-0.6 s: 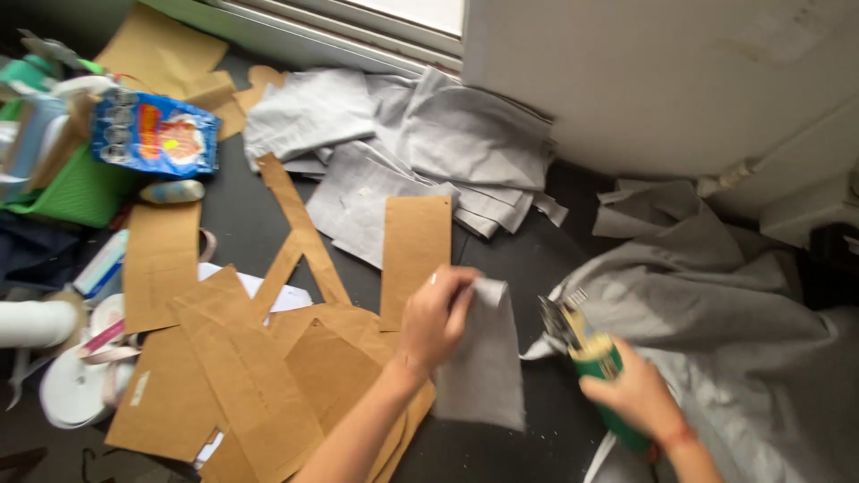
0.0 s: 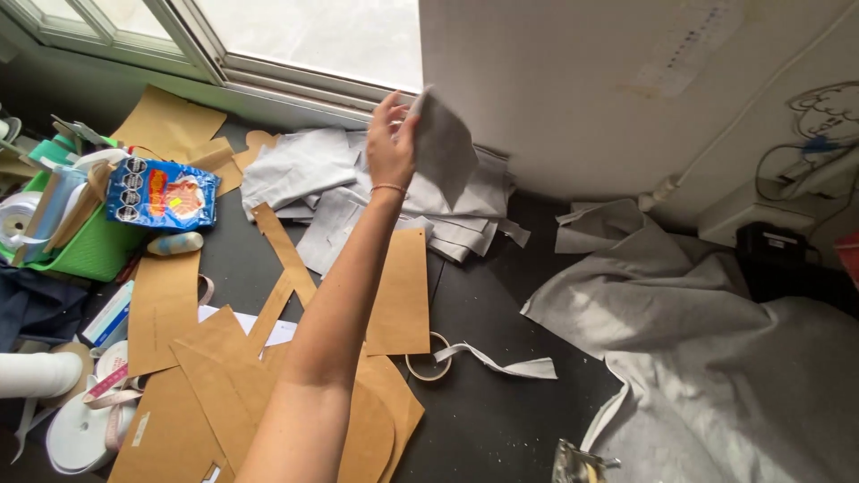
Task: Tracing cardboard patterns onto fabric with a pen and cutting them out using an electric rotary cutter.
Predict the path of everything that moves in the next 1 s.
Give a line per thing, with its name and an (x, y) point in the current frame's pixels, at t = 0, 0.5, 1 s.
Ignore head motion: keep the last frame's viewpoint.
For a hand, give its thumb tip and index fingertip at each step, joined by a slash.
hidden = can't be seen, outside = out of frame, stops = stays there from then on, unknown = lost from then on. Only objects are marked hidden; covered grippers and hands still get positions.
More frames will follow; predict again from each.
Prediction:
green and cream electric rotary cutter: (556, 439) outside (477, 463)
narrow gray fabric scrap: (499, 366) (481, 382) outside
left hand: (412, 115)/(399, 94) (473, 400)/(455, 399) outside

